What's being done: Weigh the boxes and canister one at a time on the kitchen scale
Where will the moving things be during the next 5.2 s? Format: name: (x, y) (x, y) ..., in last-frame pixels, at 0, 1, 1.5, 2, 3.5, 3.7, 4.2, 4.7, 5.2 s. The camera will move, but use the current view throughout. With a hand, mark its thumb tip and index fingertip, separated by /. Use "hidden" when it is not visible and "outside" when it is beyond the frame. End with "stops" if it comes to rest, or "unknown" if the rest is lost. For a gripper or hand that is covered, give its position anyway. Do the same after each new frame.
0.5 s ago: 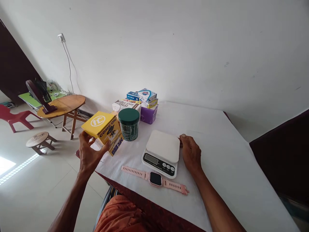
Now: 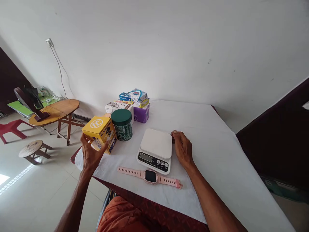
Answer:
yellow WATER box: (101, 133) (101, 133) (89, 133) hidden (194, 101) (200, 100) (207, 101) (204, 102) (204, 102)
left hand: (107, 143)/(87, 131) (107, 140)/(89, 132) (97, 144)/(77, 141) unknown
right hand: (175, 130)/(171, 137) (179, 129)/(175, 139) (181, 129)/(177, 139) (180, 129)/(178, 139) (180, 131)/(176, 133) (178, 133)/(175, 132) (177, 134)/(175, 134) (172, 135)/(171, 135) (173, 136)/(172, 135)

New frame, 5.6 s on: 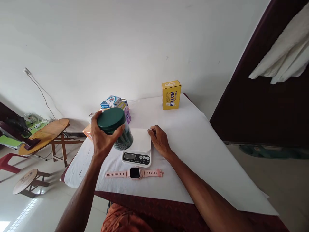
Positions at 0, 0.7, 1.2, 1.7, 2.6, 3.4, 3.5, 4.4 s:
dark green canister: (116, 128) (138, 128) (138, 127) (152, 102) (155, 97) stops
small orange box: (87, 131) (87, 131) (87, 131) (87, 131) (87, 131) (94, 134) (93, 134) (135, 133)
left hand: (121, 126)/(102, 112) (147, 130)/(125, 110) (146, 131)/(128, 114) (159, 100)/(144, 92) (161, 99)/(147, 92) (100, 133)/(85, 127) (99, 133)/(86, 129) (141, 139)/(127, 125)

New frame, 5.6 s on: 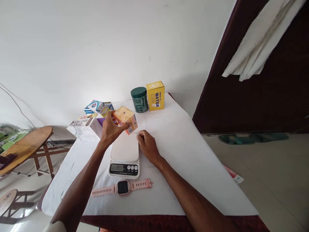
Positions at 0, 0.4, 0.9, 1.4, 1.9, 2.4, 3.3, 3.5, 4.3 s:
small orange box: (125, 119) (126, 107) stops
white Super Meal box: (84, 128) (84, 128) (84, 128) (84, 128) (89, 130) (90, 129) (96, 134) (114, 134) (118, 135)
left hand: (130, 124)/(117, 113) (129, 109)/(119, 104) unknown

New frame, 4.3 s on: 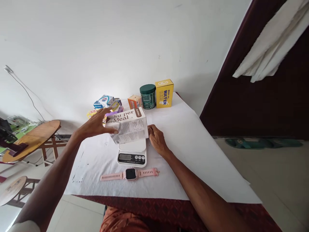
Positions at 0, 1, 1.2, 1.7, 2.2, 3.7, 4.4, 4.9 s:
white Super Meal box: (128, 126) (169, 101) (171, 104) stops
blue and white soap box: (106, 101) (106, 101) (106, 101) (106, 101) (106, 101) (130, 136) (137, 110) (149, 81)
left hand: (117, 131)/(115, 109) (165, 104)/(158, 90) (169, 106)/(163, 94) (162, 112)/(158, 97) (117, 104)/(103, 92) (133, 141)/(126, 119) (143, 117)/(135, 102) (154, 84)/(146, 77)

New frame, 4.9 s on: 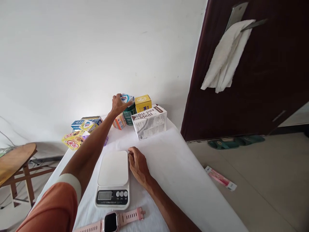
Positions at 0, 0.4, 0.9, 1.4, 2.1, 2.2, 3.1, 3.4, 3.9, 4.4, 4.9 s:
yellow and white soap box: (89, 126) (89, 126) (89, 126) (90, 127) (110, 168) (108, 167) (110, 142) (114, 110) (117, 114) (114, 115) (114, 115)
purple and white pack: (87, 137) (87, 137) (87, 137) (87, 137) (87, 137) (87, 137) (87, 137) (87, 137) (87, 137) (87, 137) (97, 137)
left hand: (131, 103)/(123, 96) (131, 107)/(122, 98) (112, 133)/(106, 119) (94, 127)/(83, 121) (116, 178)/(111, 152) (115, 178)/(109, 150) (112, 151)/(106, 132) (117, 116)/(108, 107) (121, 117)/(114, 110) (93, 130)/(90, 121) (96, 143)/(96, 129)

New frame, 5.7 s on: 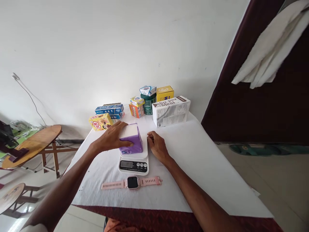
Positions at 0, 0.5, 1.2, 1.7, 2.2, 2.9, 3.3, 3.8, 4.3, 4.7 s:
purple and white pack: (131, 139) (129, 139) (142, 114) (145, 118) stops
left hand: (132, 144)/(130, 128) (128, 147)/(129, 124) (141, 117)/(135, 106) (145, 118)/(142, 107) (136, 126)/(132, 115) (95, 122)/(92, 117) (103, 127)/(97, 122) (96, 123)/(90, 117) (101, 127)/(96, 121) (101, 128)/(97, 123)

